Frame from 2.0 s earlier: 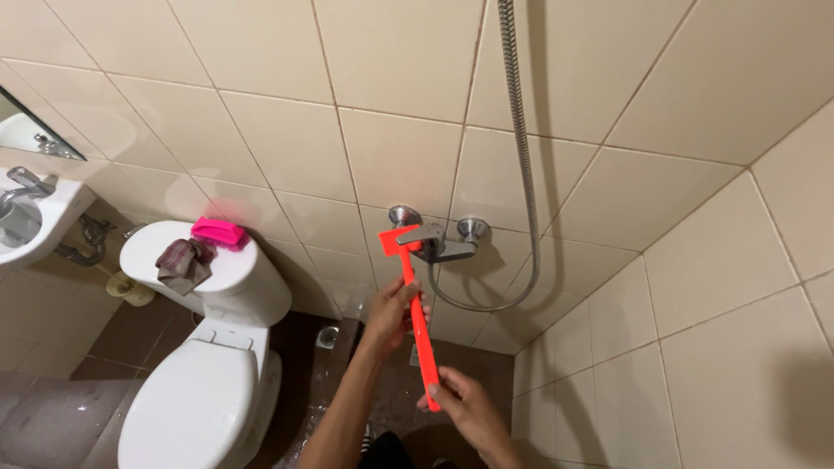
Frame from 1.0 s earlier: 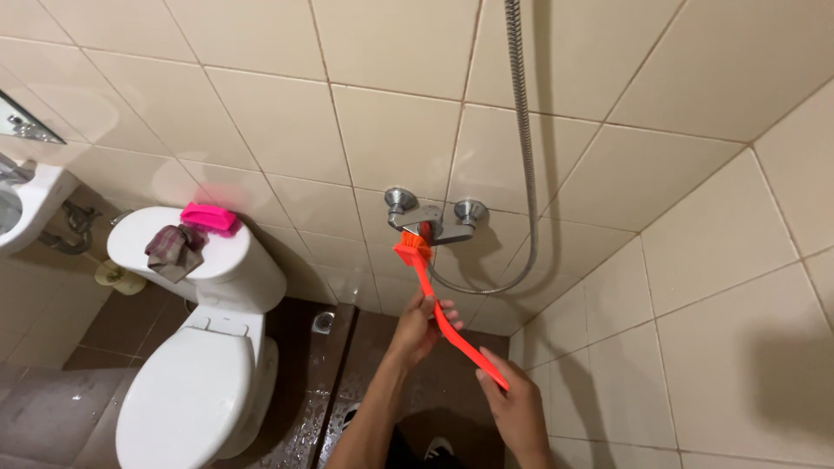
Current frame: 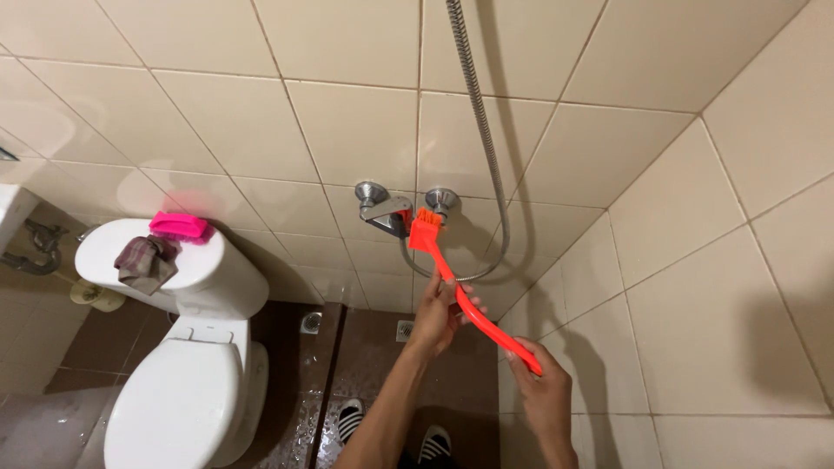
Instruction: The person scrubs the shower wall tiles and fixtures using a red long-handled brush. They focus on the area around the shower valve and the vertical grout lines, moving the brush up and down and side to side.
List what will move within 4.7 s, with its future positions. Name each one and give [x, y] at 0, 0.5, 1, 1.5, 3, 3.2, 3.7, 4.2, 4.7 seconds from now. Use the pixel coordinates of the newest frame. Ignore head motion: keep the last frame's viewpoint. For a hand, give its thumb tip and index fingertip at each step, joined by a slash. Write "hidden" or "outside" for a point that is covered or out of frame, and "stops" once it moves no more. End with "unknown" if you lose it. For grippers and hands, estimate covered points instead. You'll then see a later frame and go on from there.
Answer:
red long-handled brush: [461, 297] [453, 278] [445, 292] [431, 286] [445, 277] [445, 276] [446, 264] [434, 258] [456, 264]
left hand: [450, 280]/[448, 261] [457, 283]/[437, 245] [447, 299]/[435, 269] [434, 293]/[427, 263] [444, 274]/[441, 247] [435, 253]/[434, 239] [433, 241]/[432, 228] [421, 235]/[425, 220] [451, 241]/[458, 230]
right hand: [510, 352]/[514, 342] [492, 351]/[487, 347] [471, 368]/[468, 363] [465, 358]/[468, 347] [470, 353]/[459, 352] [471, 342]/[450, 335] [474, 325]/[451, 319] [460, 314]/[440, 310] [466, 324]/[447, 315]

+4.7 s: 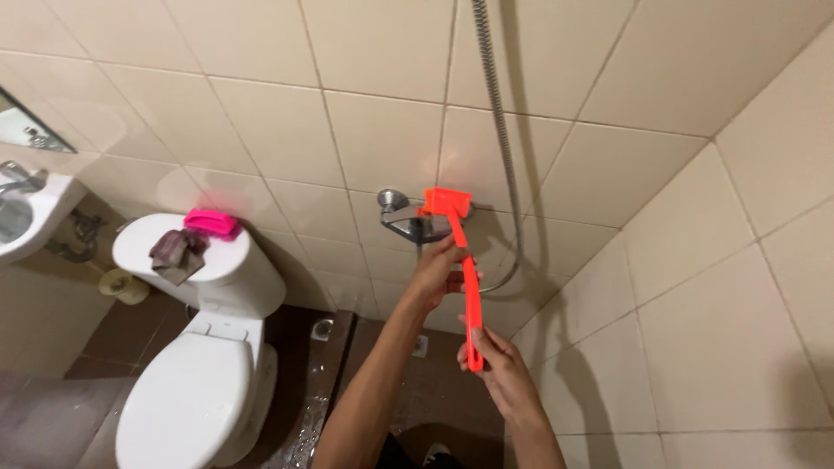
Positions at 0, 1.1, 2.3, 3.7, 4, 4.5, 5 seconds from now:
red long-handled brush: [469, 271] [545, 210] [501, 175] [498, 221] [524, 196] [543, 155] [530, 208]
left hand: [465, 249]/[471, 239] [544, 245]/[544, 201] [498, 215]/[490, 158] [496, 256]/[487, 208] [529, 239]/[515, 174] [544, 207]/[531, 134] [530, 245]/[522, 184]
right hand: [478, 328]/[460, 320] [540, 295]/[556, 261] [495, 263]/[507, 236] [494, 297]/[507, 269] [516, 281]/[532, 253] [533, 254]/[551, 223] [518, 281]/[530, 256]

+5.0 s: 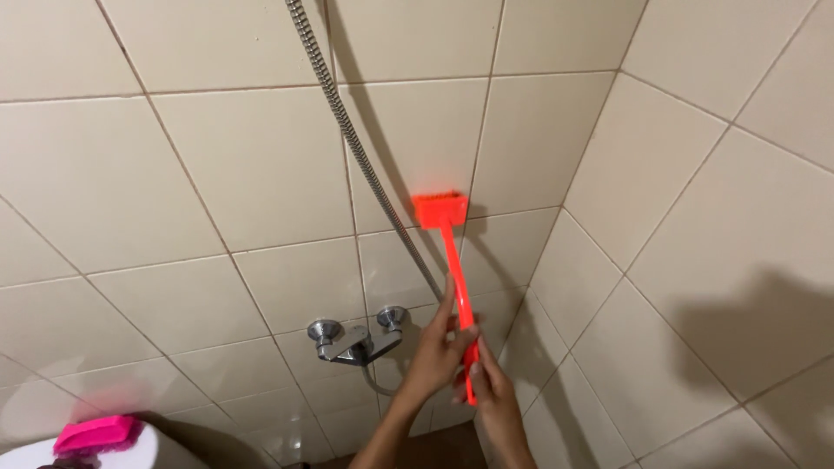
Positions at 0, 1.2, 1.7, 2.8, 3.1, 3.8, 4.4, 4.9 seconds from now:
red long-handled brush: [461, 293] [518, 200] [505, 267] [506, 301] [525, 260] [534, 259] [572, 198] [522, 307]
left hand: [474, 328]/[448, 276] [530, 247]/[503, 177] [514, 312]/[495, 253] [514, 338]/[492, 285] [535, 298]/[513, 243] [549, 300]/[521, 248] [585, 246]/[560, 188] [531, 344]/[512, 294]
right hand: [475, 362]/[476, 333] [527, 281]/[527, 248] [509, 335]/[505, 316] [518, 369]/[513, 342] [532, 328]/[532, 302] [550, 331]/[549, 306] [584, 279]/[586, 250] [536, 370]/[535, 343]

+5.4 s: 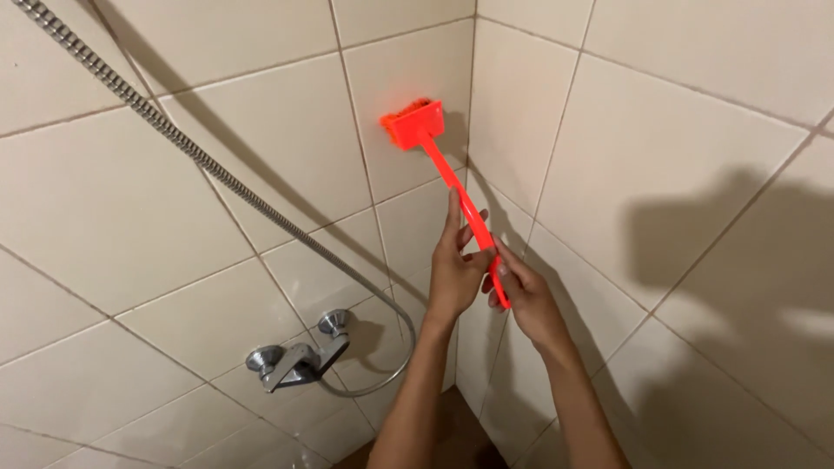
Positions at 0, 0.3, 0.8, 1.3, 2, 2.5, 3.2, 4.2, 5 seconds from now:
red long-handled brush: [467, 203] [466, 238] [475, 186] [481, 179] [490, 169] [488, 146] [459, 260] [449, 254] [439, 262]
left hand: [483, 256]/[450, 192] [483, 285]/[452, 229] [491, 239]/[465, 175] [502, 228]/[471, 166] [511, 210]/[474, 149] [515, 191]/[472, 129] [483, 299]/[444, 245] [483, 291]/[429, 241] [449, 289]/[402, 252]
right hand: [501, 266]/[493, 241] [496, 302]/[493, 273] [502, 260]/[501, 231] [509, 248]/[506, 221] [518, 228]/[509, 205] [517, 209]/[511, 183] [487, 315]/[480, 295] [492, 313]/[486, 288] [468, 329]/[462, 298]

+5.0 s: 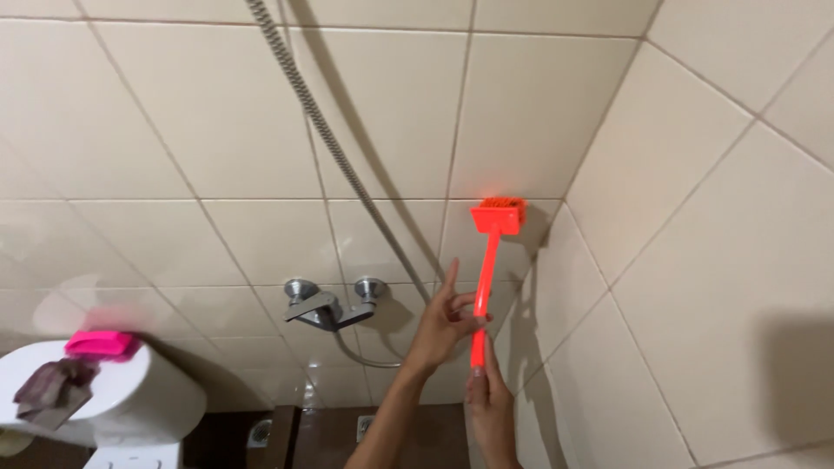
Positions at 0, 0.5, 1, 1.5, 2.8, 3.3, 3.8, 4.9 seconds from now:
red long-handled brush: [483, 289] [417, 293] [497, 291] [524, 309] [512, 309] [520, 328] [481, 297] [464, 302]
left hand: [479, 323]/[452, 262] [418, 320]/[410, 279] [503, 306]/[490, 263] [529, 317]/[515, 273] [515, 338]/[501, 280] [523, 346]/[511, 296] [484, 321]/[474, 276] [468, 329]/[459, 287]
right hand: [478, 369]/[489, 336] [427, 377]/[431, 339] [501, 366]/[507, 336] [526, 381]/[532, 351] [518, 377]/[521, 347] [517, 398]/[526, 373] [483, 379]/[487, 356] [475, 381]/[475, 356]

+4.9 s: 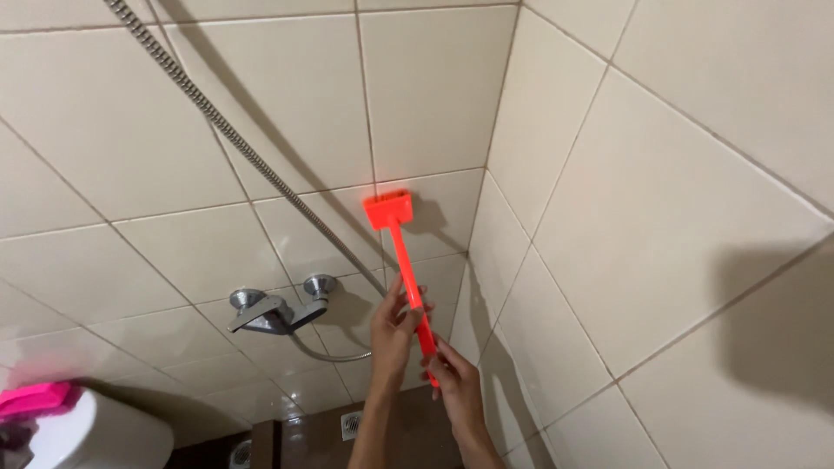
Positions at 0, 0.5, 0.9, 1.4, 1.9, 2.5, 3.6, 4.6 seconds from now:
red long-handled brush: [410, 285] [421, 316] [411, 298] [413, 272] [406, 304] [415, 266] [430, 261] [431, 291]
left hand: [416, 310]/[403, 271] [424, 333]/[410, 297] [416, 321]/[401, 282] [421, 296]/[400, 251] [414, 323]/[397, 284] [418, 283]/[400, 242] [438, 284]/[417, 236] [439, 314]/[417, 269]
right hand: [433, 358]/[431, 335] [442, 381]/[440, 361] [435, 374]/[434, 351] [428, 353]/[434, 319] [428, 377]/[428, 344] [441, 349]/[438, 316] [446, 341]/[457, 305] [446, 366]/[448, 325]

